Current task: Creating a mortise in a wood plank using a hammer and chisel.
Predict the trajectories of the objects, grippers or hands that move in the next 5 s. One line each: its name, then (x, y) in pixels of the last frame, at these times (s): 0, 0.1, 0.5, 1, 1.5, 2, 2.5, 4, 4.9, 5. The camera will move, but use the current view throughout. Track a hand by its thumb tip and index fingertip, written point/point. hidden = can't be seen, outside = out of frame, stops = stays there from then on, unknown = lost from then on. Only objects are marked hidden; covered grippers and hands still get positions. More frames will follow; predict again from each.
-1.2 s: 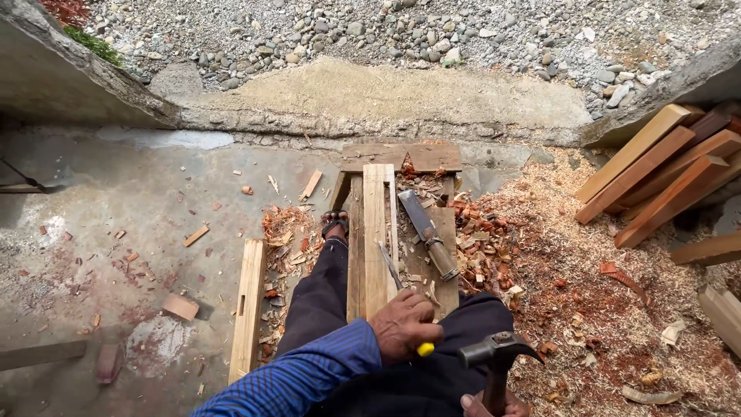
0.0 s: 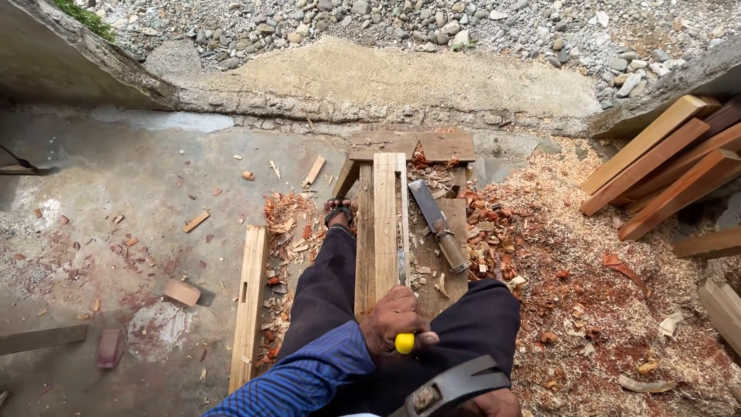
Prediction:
yellow-handled chisel: (403, 299) (402, 297) (397, 302) (397, 300) (394, 289) (394, 245) (417, 286) (416, 298) (409, 290) (410, 296)
claw hammer: hidden hidden (452, 401) (418, 388) (429, 357) (432, 348) (462, 370) (458, 395) (447, 366) (466, 395)
left hand: (434, 345)/(424, 335) (433, 340)/(422, 330) (421, 342)/(412, 332) (418, 350)/(415, 337) (406, 345)/(406, 332) (422, 249)/(422, 241) (469, 340)/(434, 323) (458, 344)/(433, 332) (442, 338)/(423, 325) (442, 346)/(425, 331)

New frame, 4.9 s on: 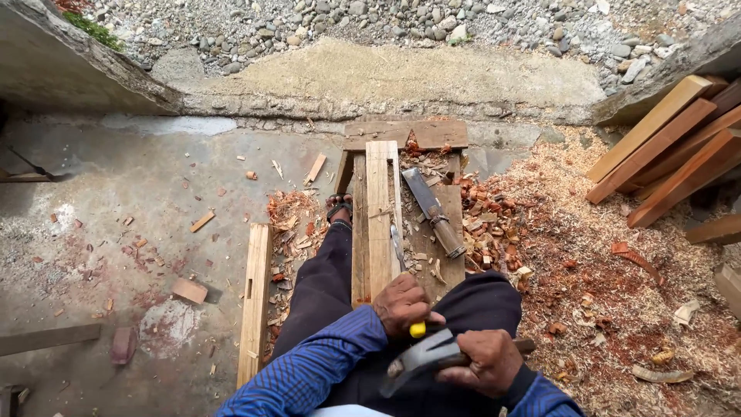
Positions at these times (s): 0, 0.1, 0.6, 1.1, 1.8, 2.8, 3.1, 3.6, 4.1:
yellow-handled chisel: (405, 280) (407, 287) (397, 276) (396, 267) (394, 263) (396, 256) (396, 243) (351, 172) (285, 181)
claw hammer: (446, 356) (465, 384) (435, 345) (438, 323) (425, 339) (442, 314) (437, 309) (449, 348) (446, 334)
left hand: (440, 327)/(420, 314) (439, 335)/(422, 321) (408, 320)/(409, 313) (412, 308)/(412, 302) (421, 308)/(404, 294) (404, 299)/(409, 290) (410, 281)/(416, 277) (402, 198)/(427, 187) (336, 194)/(332, 183)
right hand: (443, 379)/(467, 357) (444, 382)/(468, 353) (430, 360)/(459, 344) (428, 358)/(455, 339) (422, 354)/(448, 333) (435, 339)/(459, 320) (435, 335)/(463, 319) (453, 365)/(466, 354) (451, 350)/(470, 356)

